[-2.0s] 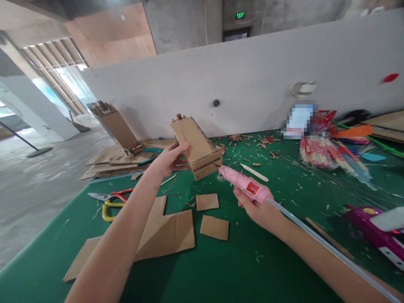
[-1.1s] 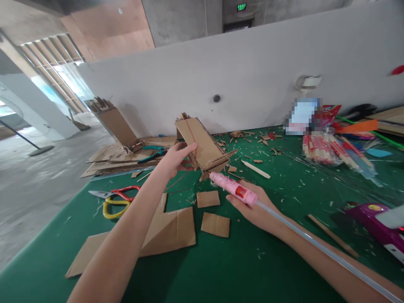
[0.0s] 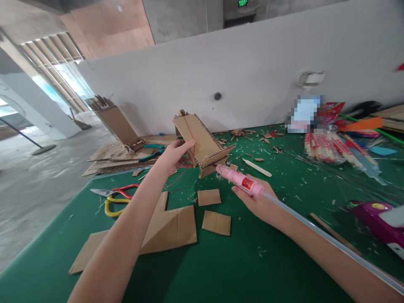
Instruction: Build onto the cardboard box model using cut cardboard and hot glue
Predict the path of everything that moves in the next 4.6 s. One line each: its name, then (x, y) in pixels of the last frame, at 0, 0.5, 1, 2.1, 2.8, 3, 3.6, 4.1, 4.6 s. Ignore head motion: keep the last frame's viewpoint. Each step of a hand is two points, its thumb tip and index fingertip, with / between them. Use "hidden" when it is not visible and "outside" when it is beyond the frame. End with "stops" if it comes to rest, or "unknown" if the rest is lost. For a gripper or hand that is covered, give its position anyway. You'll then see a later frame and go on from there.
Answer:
pink hot glue gun: (242, 181) (246, 177) (250, 174) (263, 161) (255, 165) (252, 166) (259, 149) (242, 148) (245, 150)
left hand: (196, 142)/(195, 143) (194, 142)/(192, 142) (193, 142)/(192, 141) (192, 150)/(185, 139) (196, 158)/(189, 141) stops
right hand: (234, 187)/(235, 186) (237, 182)/(244, 189) (239, 179)/(243, 185) (251, 165)/(249, 174) (245, 171)/(248, 182) (244, 171)/(245, 179) (254, 151)/(257, 163) (241, 151)/(251, 161) unknown

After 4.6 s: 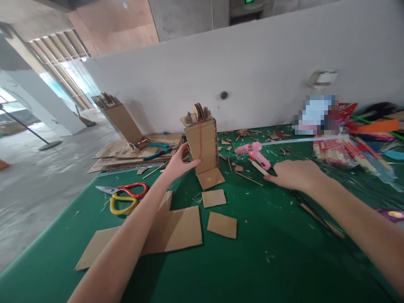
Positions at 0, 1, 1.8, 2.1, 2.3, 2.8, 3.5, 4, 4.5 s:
small cardboard rectangle: (214, 198) (214, 198) (207, 199) (213, 177) (209, 176) (204, 175) stops
left hand: (201, 161)/(195, 143) (201, 161)/(198, 146) (202, 161)/(197, 145) (204, 162)/(197, 145) (204, 163)/(197, 146) (201, 158)/(197, 145) (190, 149)/(187, 134) (193, 176)/(194, 178) (192, 175)/(192, 172)

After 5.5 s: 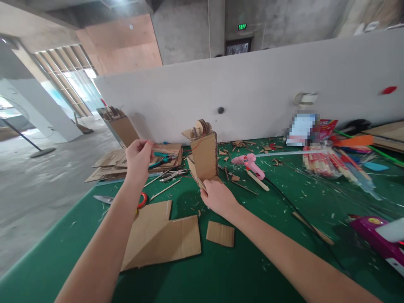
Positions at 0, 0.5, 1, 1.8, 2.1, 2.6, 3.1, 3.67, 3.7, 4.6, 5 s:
pink hot glue gun: (249, 162) (249, 162) (249, 162) (249, 162) (249, 162) (249, 162) (249, 162) (263, 160) (262, 164) (247, 195) (245, 197)
small cardboard rectangle: (202, 185) (202, 186) (202, 186) (204, 185) (205, 186) (226, 173) (207, 175) (205, 187) (203, 188) (202, 195) (203, 195)
left hand: (153, 141)/(152, 144) (144, 141)/(142, 144) (169, 178)/(165, 176) (179, 186)/(177, 184) (185, 190)/(183, 189) (224, 186)/(220, 181) (215, 175)/(202, 177) (208, 185)/(204, 184) (206, 186)/(203, 187) (202, 188)/(199, 198) (204, 189)/(202, 199)
right hand: (204, 189)/(205, 191) (204, 190)/(205, 192) (204, 190)/(205, 191) (206, 189)/(208, 192) (206, 189)/(209, 192) (223, 180)/(220, 181) (254, 169)/(268, 166) (251, 169)/(250, 173) (250, 172)/(250, 179) (235, 201)/(240, 208) (233, 206)/(237, 208)

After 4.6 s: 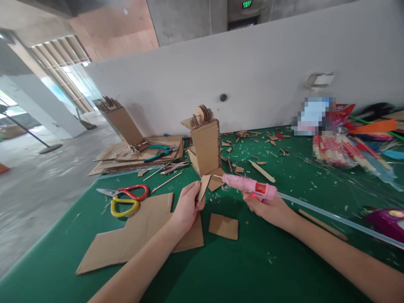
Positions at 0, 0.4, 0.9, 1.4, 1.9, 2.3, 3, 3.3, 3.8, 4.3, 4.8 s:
pink hot glue gun: (252, 187) (250, 189) (248, 192) (253, 190) (249, 193) (248, 194) (249, 193) (248, 193) (247, 195) (246, 201) (244, 205)
right hand: (239, 194)/(245, 200) (237, 198)/(241, 200) (236, 201)/(242, 204) (238, 199)/(242, 200) (236, 202)/(242, 205) (235, 203)/(242, 206) (239, 202)/(240, 202) (237, 200)/(245, 204) (236, 204)/(247, 207) (234, 209)/(248, 211) (233, 215)/(249, 215)

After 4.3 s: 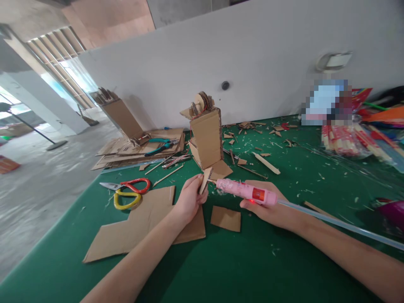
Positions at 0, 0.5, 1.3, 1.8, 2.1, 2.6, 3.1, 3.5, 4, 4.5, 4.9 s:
pink hot glue gun: (249, 193) (247, 197) (249, 197) (248, 198) (247, 200) (247, 202) (287, 148) (277, 169) (253, 197) stops
left hand: (207, 175)/(202, 185) (206, 174)/(203, 184) (207, 174)/(202, 184) (206, 174)/(201, 184) (206, 174)/(200, 183) (206, 174)/(201, 183) (198, 172)/(198, 168) (200, 177)/(199, 178) (205, 180)/(201, 187) stops
right hand: (236, 202)/(251, 204) (235, 207)/(252, 208) (236, 208)/(253, 207) (236, 207)/(253, 208) (235, 213)/(252, 210) (236, 214)/(253, 210) (271, 153)/(270, 165) (260, 175)/(257, 180) (236, 199)/(249, 205) stops

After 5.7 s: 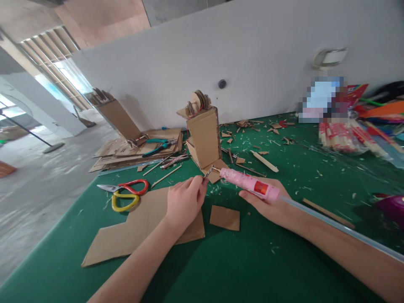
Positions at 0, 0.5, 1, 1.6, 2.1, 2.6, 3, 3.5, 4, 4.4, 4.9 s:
pink hot glue gun: (252, 185) (252, 182) (255, 180) (263, 162) (280, 136) (273, 137) (267, 138) stops
left hand: (203, 182)/(199, 190) (202, 181)/(199, 189) (203, 181)/(199, 190) (201, 179)/(197, 181) (202, 180)/(204, 182) (200, 177)/(203, 179) (200, 178)/(205, 180) (205, 190)/(212, 185) (188, 175)/(185, 159) (188, 158)/(189, 141) (195, 153)/(197, 153)
right hand: (239, 191)/(247, 198) (238, 191)/(246, 194) (240, 188)/(246, 193) (251, 167)/(251, 173) (272, 144)/(280, 150) unknown

